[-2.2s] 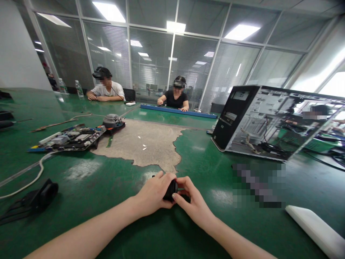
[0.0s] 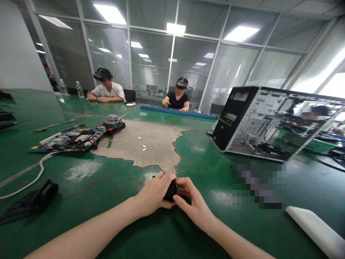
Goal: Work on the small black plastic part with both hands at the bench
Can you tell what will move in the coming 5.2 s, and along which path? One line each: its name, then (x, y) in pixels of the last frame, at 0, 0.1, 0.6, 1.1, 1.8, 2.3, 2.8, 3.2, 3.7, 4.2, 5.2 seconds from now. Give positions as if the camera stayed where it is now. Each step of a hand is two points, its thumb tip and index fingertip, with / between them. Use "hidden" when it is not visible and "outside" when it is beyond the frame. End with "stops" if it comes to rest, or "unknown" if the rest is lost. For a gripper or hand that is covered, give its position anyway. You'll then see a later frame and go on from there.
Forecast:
right hand: (176, 195)/(175, 186) (176, 194)/(176, 187) (177, 193)/(176, 187) (175, 194)/(175, 187) (179, 188)/(180, 182) (173, 194)/(176, 186) (176, 191)/(175, 183) (175, 195)/(175, 187) (175, 195)/(175, 188) (174, 195)/(174, 187) (175, 192)/(175, 186)

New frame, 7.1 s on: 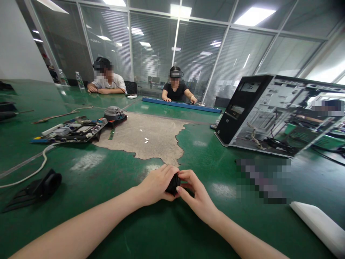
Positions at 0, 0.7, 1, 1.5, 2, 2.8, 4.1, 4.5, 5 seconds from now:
black plastic housing: (172, 185) (172, 185) (171, 184) (172, 184) (172, 186) (172, 185) (167, 189) (167, 190) (165, 193)
black plastic ring cap: (178, 184) (177, 184) (181, 181) (177, 183) (178, 185) (177, 184) (174, 187) (174, 188) (171, 191)
left hand: (175, 193)/(181, 175) (174, 193)/(180, 175) (175, 193)/(179, 173) (176, 193)/(180, 176) (175, 195)/(180, 176) (175, 193)/(180, 176) (174, 199)/(177, 179) (173, 203)/(178, 181) (171, 206)/(175, 182)
right hand: (179, 188)/(179, 180) (179, 188)/(178, 181) (183, 183)/(185, 175) (175, 186)/(177, 178) (182, 184)/(179, 182) (179, 188)/(177, 179) (174, 189)/(174, 181) (174, 187)/(175, 184) (172, 195)/(174, 185)

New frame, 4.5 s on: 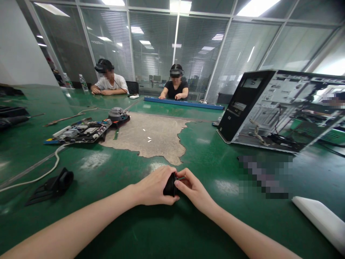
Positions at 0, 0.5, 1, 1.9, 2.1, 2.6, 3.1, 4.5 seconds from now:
left hand: (176, 198)/(179, 177) (174, 200)/(177, 179) (174, 202)/(177, 180) (174, 199)/(177, 178) (174, 200)/(177, 177) (174, 198)/(178, 178) (175, 200)/(178, 177) (173, 204)/(176, 175)
right hand: (176, 183)/(177, 180) (174, 190)/(176, 181) (174, 186)/(174, 183) (174, 192)/(175, 182) (175, 189)/(175, 182) (174, 194)/(176, 181) (175, 190)/(175, 180) (177, 192)/(178, 182)

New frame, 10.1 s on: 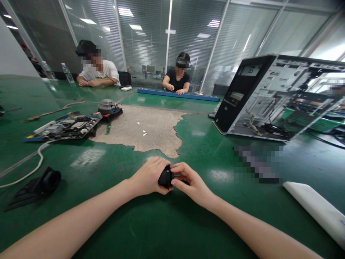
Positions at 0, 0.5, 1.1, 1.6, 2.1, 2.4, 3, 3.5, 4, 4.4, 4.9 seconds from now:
black plastic ring cap: (171, 177) (171, 177) (172, 178) (171, 177) (171, 177) (171, 178) (172, 177) (172, 178) (179, 170) (172, 178) (173, 182)
left hand: (169, 186)/(172, 169) (169, 185)/(172, 169) (168, 185)/(172, 169) (167, 185)/(171, 169) (168, 185)/(171, 169) (167, 186)/(170, 169) (167, 186)/(171, 170) (168, 186)/(172, 169) (168, 187)/(171, 166) (173, 191)/(174, 170) (172, 194)/(172, 169)
right hand: (174, 183)/(172, 173) (174, 185)/(173, 174) (173, 185)/(172, 173) (173, 185)/(172, 173) (174, 185)/(171, 175) (173, 188)/(172, 173) (173, 186)/(173, 174) (173, 186)/(172, 176) (179, 177)/(181, 166) (170, 183)/(172, 174) (171, 191)/(175, 177)

